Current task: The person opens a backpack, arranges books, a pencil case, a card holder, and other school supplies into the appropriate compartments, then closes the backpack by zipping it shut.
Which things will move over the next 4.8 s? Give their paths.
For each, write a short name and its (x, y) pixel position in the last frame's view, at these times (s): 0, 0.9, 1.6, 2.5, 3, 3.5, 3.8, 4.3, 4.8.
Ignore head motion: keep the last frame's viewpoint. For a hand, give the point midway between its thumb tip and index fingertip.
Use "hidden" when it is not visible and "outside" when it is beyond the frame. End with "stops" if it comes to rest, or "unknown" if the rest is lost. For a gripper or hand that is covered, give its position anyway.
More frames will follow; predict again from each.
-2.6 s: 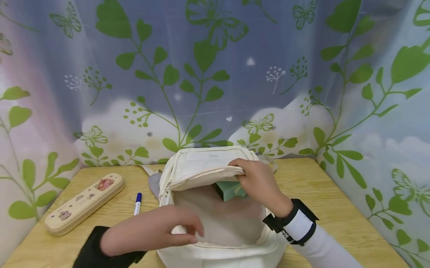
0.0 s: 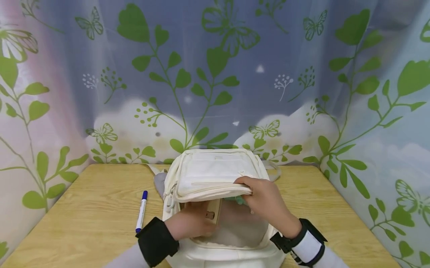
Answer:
right hand: (237, 187) (219, 209) (201, 194) (205, 201) (209, 256) (218, 259) (252, 251) (279, 205) (262, 179)

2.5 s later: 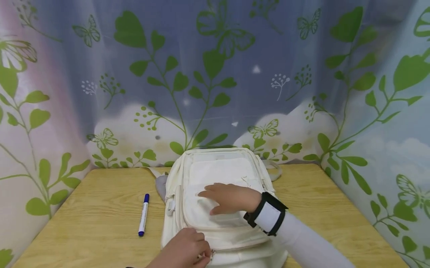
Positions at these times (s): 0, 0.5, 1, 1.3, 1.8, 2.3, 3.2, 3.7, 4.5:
left hand: (210, 252) (200, 249) (209, 242) (207, 243) (204, 244) (204, 242) (228, 185) stops
right hand: (205, 202) (210, 256) (219, 259) (252, 251) (279, 204) (262, 178) (261, 185) (269, 201) (218, 239)

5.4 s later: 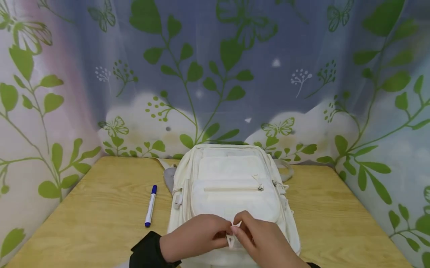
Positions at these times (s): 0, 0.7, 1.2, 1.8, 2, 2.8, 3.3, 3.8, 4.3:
white marker with blue cap: (151, 205) (151, 205) (151, 205) (151, 205) (149, 207) (162, 207) (214, 207) (200, 215) hidden
left hand: (228, 236) (214, 222) (186, 187) (175, 186) (157, 199) (153, 209) (208, 193) (204, 203) (191, 189)
right hand: (232, 224) (235, 221) (236, 222) (236, 226) (239, 221) (243, 179) (244, 184) (240, 199) (235, 219)

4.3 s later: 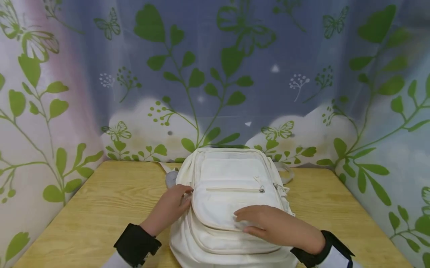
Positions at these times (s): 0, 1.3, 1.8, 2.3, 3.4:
left hand: (193, 191) (223, 231) (225, 235) (226, 225) (219, 224)

